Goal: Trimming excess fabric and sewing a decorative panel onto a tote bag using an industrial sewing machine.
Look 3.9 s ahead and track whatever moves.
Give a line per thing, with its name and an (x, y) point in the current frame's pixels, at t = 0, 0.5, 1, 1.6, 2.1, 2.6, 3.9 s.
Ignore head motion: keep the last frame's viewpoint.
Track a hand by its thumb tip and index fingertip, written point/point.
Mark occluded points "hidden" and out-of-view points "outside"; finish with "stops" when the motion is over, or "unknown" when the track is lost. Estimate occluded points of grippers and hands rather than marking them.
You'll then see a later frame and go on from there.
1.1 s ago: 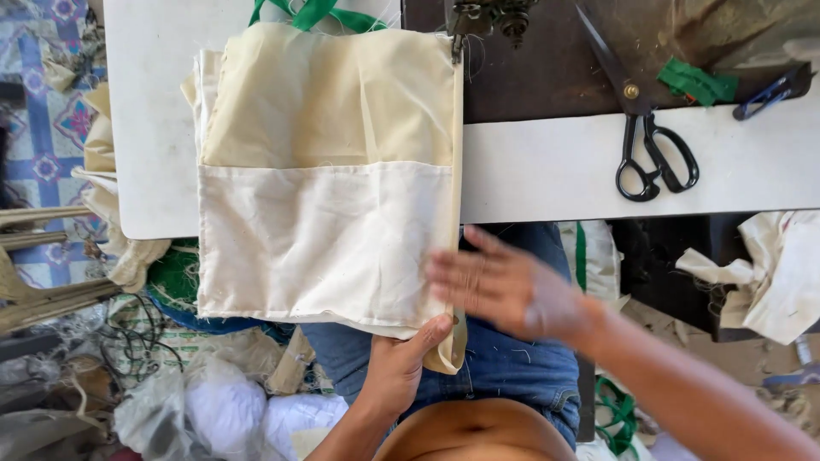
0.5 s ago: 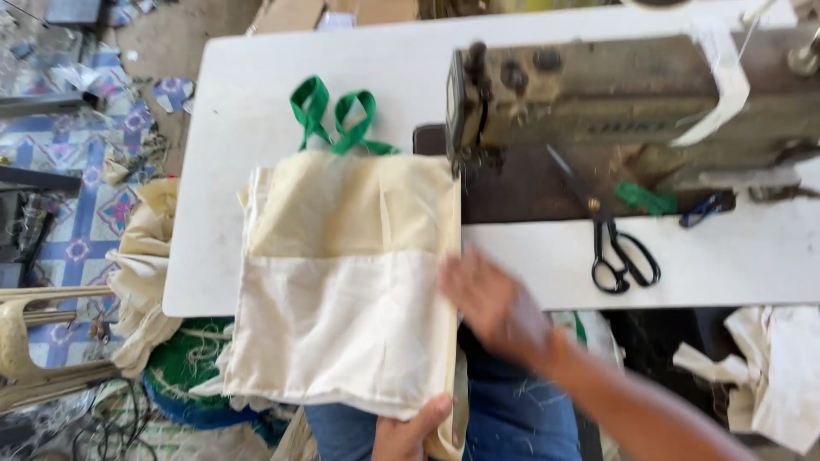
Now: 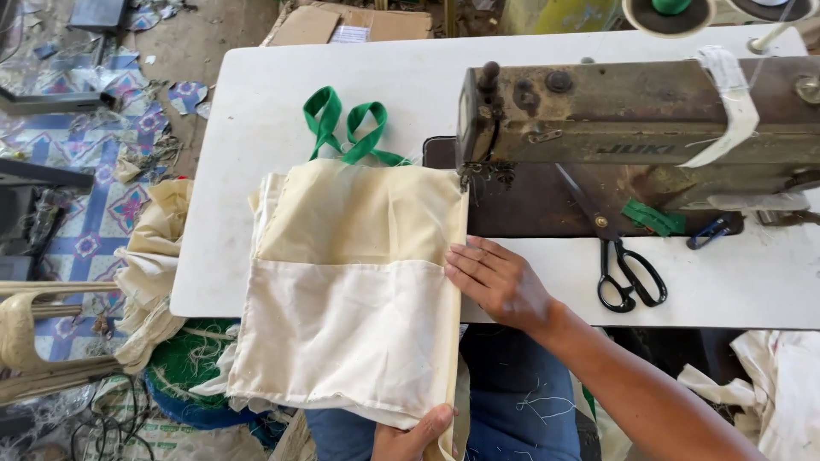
cream tote bag with green handles: (357, 268) (356, 272) (366, 279) (361, 276) (353, 258) (357, 243) (358, 192)
left hand: (450, 408)/(450, 407) (455, 414)/(434, 362) (436, 405)/(427, 369) (451, 206)/(451, 191) (453, 163)/(452, 157) (451, 144)/(450, 153) (458, 105)/(449, 110)
right hand: (459, 277)/(446, 271) (452, 404)/(443, 382) (469, 392)/(459, 378) (474, 380)/(454, 374) (443, 354)/(433, 348) (465, 346)/(447, 338) (460, 281)/(457, 267)

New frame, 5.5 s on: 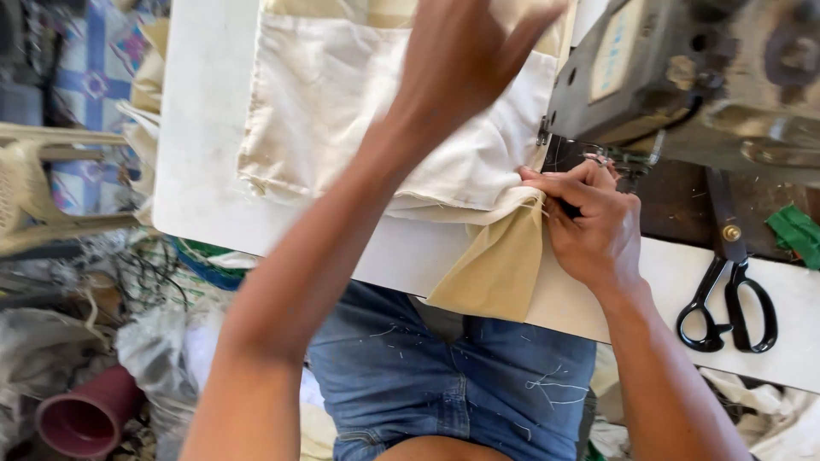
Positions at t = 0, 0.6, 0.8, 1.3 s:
cream tote bag with green handles: (405, 41) (421, 7) (421, 11) (423, 29)
left hand: (530, 65)/(483, 68) (486, 205)/(469, 195) (443, 195)/(448, 208) (491, 158)/(504, 162)
right hand: (544, 190)/(524, 176) (550, 192)/(537, 180) (533, 197)/(521, 186) (518, 231)/(510, 230)

